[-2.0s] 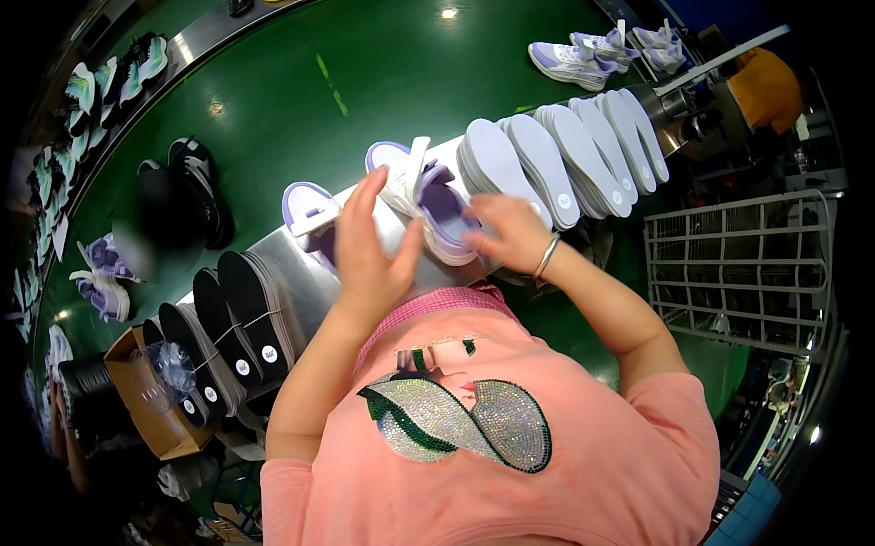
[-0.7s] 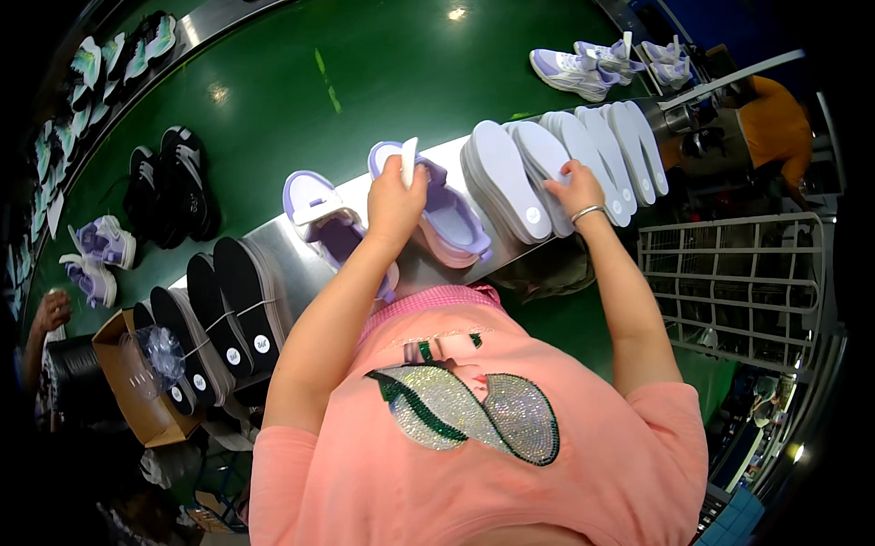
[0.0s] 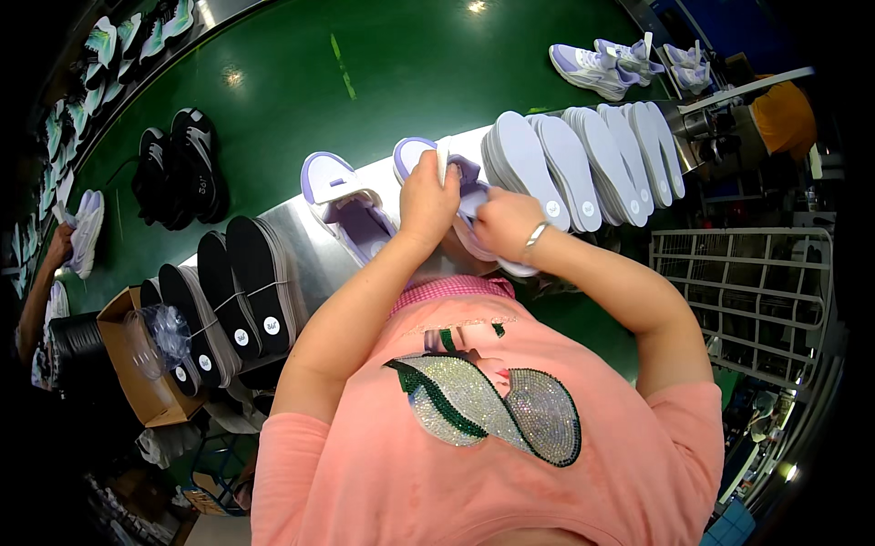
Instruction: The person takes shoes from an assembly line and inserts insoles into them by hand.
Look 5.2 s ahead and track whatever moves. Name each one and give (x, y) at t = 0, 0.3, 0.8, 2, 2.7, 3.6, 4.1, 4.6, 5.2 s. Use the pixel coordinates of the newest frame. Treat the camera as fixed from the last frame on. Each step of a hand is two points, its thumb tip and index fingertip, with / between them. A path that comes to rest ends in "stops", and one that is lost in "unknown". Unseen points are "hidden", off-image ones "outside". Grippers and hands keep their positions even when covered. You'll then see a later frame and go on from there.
left hand: (455, 168)/(440, 166) (448, 171)/(434, 168) (449, 173)/(438, 169) (429, 198)/(418, 189) (443, 180)/(427, 174) stops
right hand: (477, 236)/(482, 229) (515, 241)/(524, 225) (466, 221)/(475, 218) (511, 185)/(499, 171) (461, 232)/(478, 229) (492, 216)/(486, 212) (490, 242)/(482, 244) (469, 233)/(485, 229) (505, 243)/(483, 229)

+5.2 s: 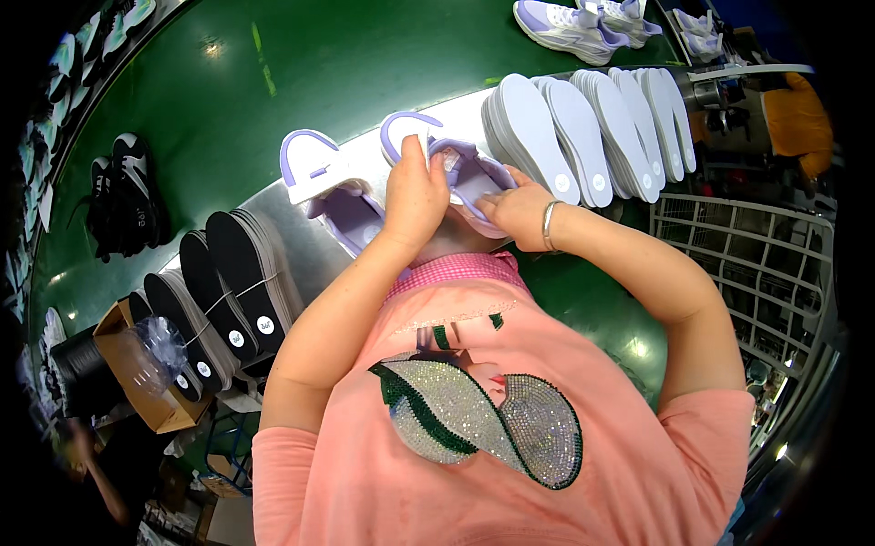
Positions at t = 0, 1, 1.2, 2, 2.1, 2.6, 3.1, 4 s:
white and lavender sneaker: (330, 191) (330, 191) (330, 191) (259, 111) (254, 98) (213, 120) stops
white and lavender sneaker: (448, 173) (451, 191) (456, 181) (303, 105) (297, 76) (274, 78) stops
white and lavender sneaker: (566, 30) (566, 30) (566, 30) (566, 30) (566, 30) (566, 30) outside (397, 46)
white and lavender sneaker: (618, 18) (618, 18) (618, 18) (618, 18) (618, 18) (618, 18) outside outside
pale lavender insole: (473, 186) (474, 212) (480, 202) hidden hidden hidden hidden hidden
left hand: (441, 156)/(422, 147) (432, 176)/(421, 167) (442, 156)/(426, 144) (285, 90)/(235, 54) (268, 41)/(237, 6) unknown
right hand: (510, 220)/(485, 204) (509, 220)/(507, 197) (510, 215)/(510, 199) (556, 88)/(553, 75) (592, 93)/(598, 74) (612, 126)/(621, 94) (603, 45)/(609, 34) (454, 103)/(471, 83)

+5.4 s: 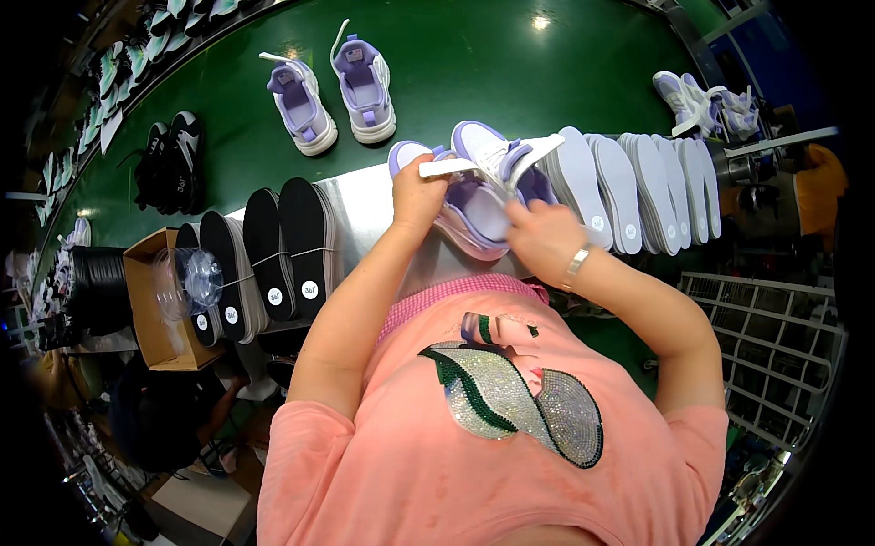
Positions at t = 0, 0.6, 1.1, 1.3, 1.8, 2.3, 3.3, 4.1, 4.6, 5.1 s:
white and lavender sneaker: (454, 201) (446, 196) (442, 198) (443, 195) (445, 201) (444, 203) (419, 190) (439, 195) (442, 194) (446, 205)
pale lavender insole: (485, 214) (474, 209) (469, 213) (468, 215) (464, 220) (461, 226) hidden hidden hidden (456, 229)
left hand: (451, 163)/(443, 171) (455, 179)/(444, 163) (446, 204)/(448, 170) (444, 203)/(447, 167) (439, 203)/(443, 169) (438, 170)/(447, 181) (431, 233)/(433, 208) (437, 203)/(419, 170) (435, 212)/(432, 180) (431, 211)/(424, 181)
right hand: (522, 242)/(522, 237) (496, 239)/(500, 222) (467, 229)/(459, 224) (461, 225)/(453, 211) (497, 263)/(492, 250) (467, 198)/(459, 185) (448, 225)/(446, 210) (452, 235)/(446, 233) (451, 238)/(444, 210) (504, 231)/(504, 222)

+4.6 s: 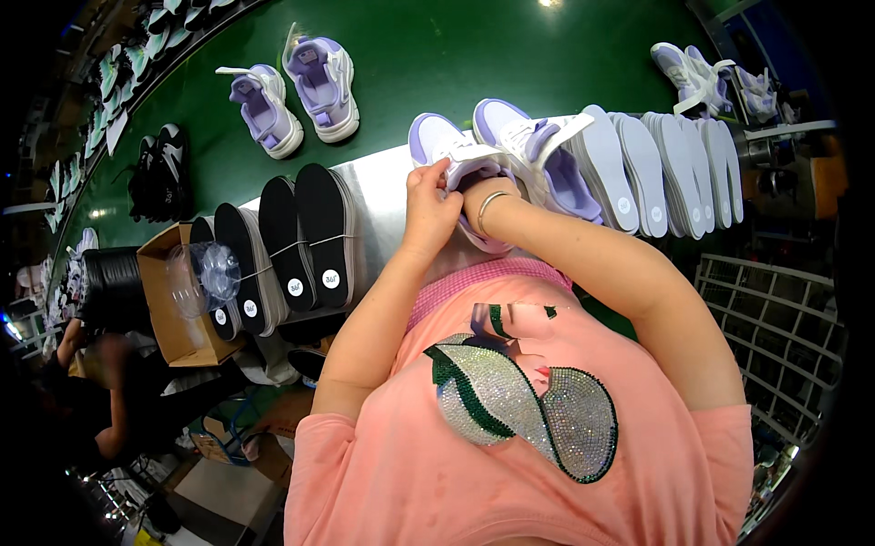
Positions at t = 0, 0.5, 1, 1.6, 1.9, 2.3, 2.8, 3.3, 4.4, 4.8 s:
white and lavender sneaker: (459, 177) (464, 190) (442, 179) (444, 157) (444, 157) (444, 157) (444, 157) (444, 157) (444, 157) (416, 166)
white and lavender sneaker: (537, 158) (537, 158) (533, 163) (527, 173) (530, 171) (527, 171) (520, 171) (528, 170) (519, 162) (493, 164)
pale lavender insole: hidden (476, 215) (453, 203) (459, 182) (459, 182) (459, 182) (459, 182) (459, 182) (459, 182) hidden
pale lavender insole: (641, 173) (641, 173) (641, 173) (648, 159) (623, 228) (559, 190) hidden hidden (536, 180) hidden
left hand: (452, 197)/(448, 164) (448, 196)/(440, 165) (415, 183)/(399, 154) (535, 155)/(525, 140) (532, 150)/(517, 140) (523, 156)/(511, 143) (525, 153)/(513, 141) (533, 147)/(520, 137) (506, 151)/(495, 134) (492, 194)/(452, 189)
right hand: (470, 224)/(462, 194) (525, 216)/(525, 206) (554, 215)/(553, 212) (643, 175)/(658, 172) (617, 215)/(617, 232) (578, 214)/(585, 192) (540, 202)/(543, 197) (537, 196)/(539, 191) (556, 226)/(546, 213) (514, 233)/(520, 223)

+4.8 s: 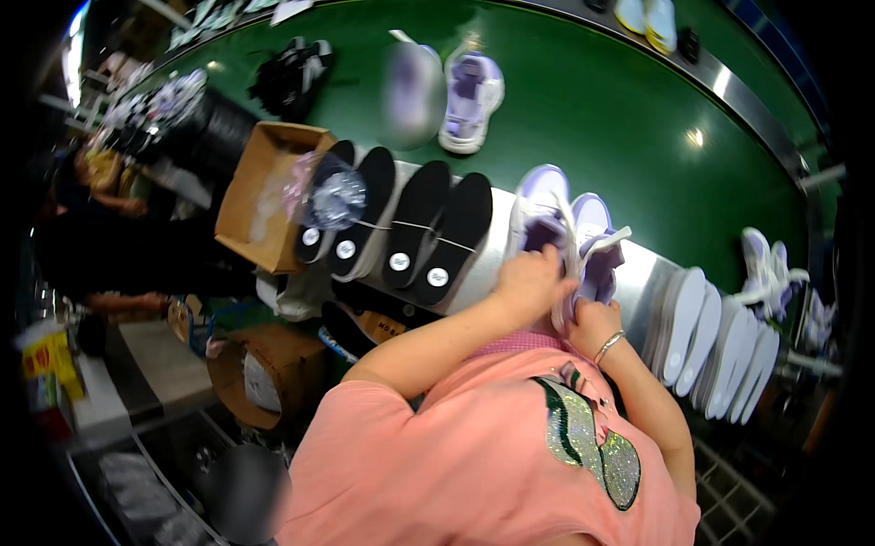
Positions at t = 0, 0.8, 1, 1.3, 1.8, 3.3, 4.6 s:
white and lavender sneaker: (540, 225) (510, 83) stops
white and lavender sneaker: (592, 259) (556, 112) stops
white and lavender sneaker: (757, 270) (757, 270) (757, 270) (757, 270) hidden (746, 243) (589, 272)
white and lavender sneaker: (781, 278) (781, 278) (781, 278) (781, 278) (781, 278) (781, 278) (654, 278)
left hand: (577, 282)/(551, 259) (530, 188)/(520, 152) (484, 255)/(465, 211) (468, 267)/(447, 220) (470, 278)/(445, 229) (561, 259)/(563, 222) (570, 276)/(560, 228)
right hand: (571, 321)/(580, 317) (586, 305)/(590, 286) (581, 299)/(587, 275) (552, 284)/(555, 258) (553, 293)/(555, 268) (750, 279)/(758, 264) (644, 300)/(650, 298)

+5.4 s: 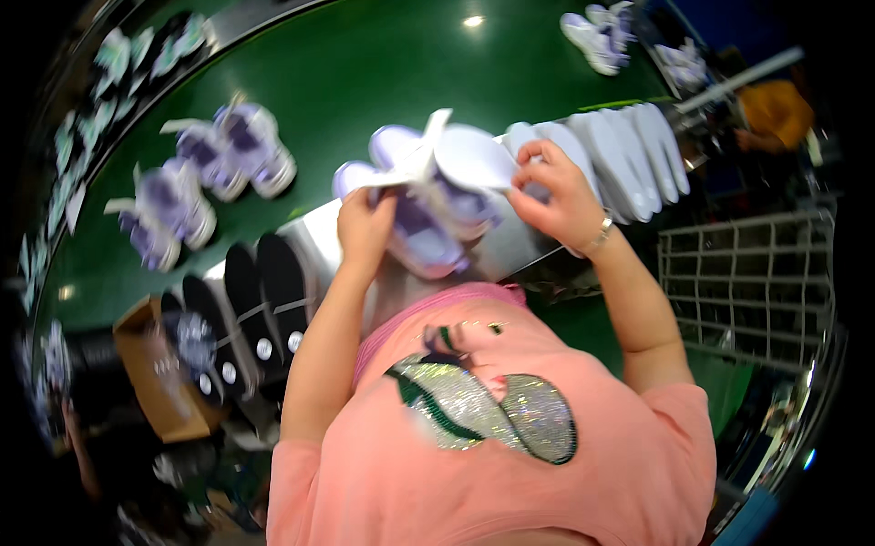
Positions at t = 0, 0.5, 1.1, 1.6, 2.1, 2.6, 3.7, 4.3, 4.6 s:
pale lavender insole: (485, 161) (424, 227) (428, 219) hidden hidden hidden hidden (422, 252) (422, 255)
left hand: (391, 193)/(382, 194) (386, 191)/(389, 204) (406, 212)/(387, 194) (406, 223)/(401, 197) (402, 222)/(390, 196) (405, 229)/(400, 204) (413, 230)/(405, 206) (397, 241)/(394, 217) (388, 243)/(387, 217)
right hand: (515, 200)/(522, 192) (458, 242)/(457, 235) (459, 233)/(460, 222) (443, 239)/(439, 236) (443, 246)/(431, 234) (461, 271)/(457, 266) (430, 243)/(431, 231) (448, 267)/(433, 247) (504, 201)/(500, 185)

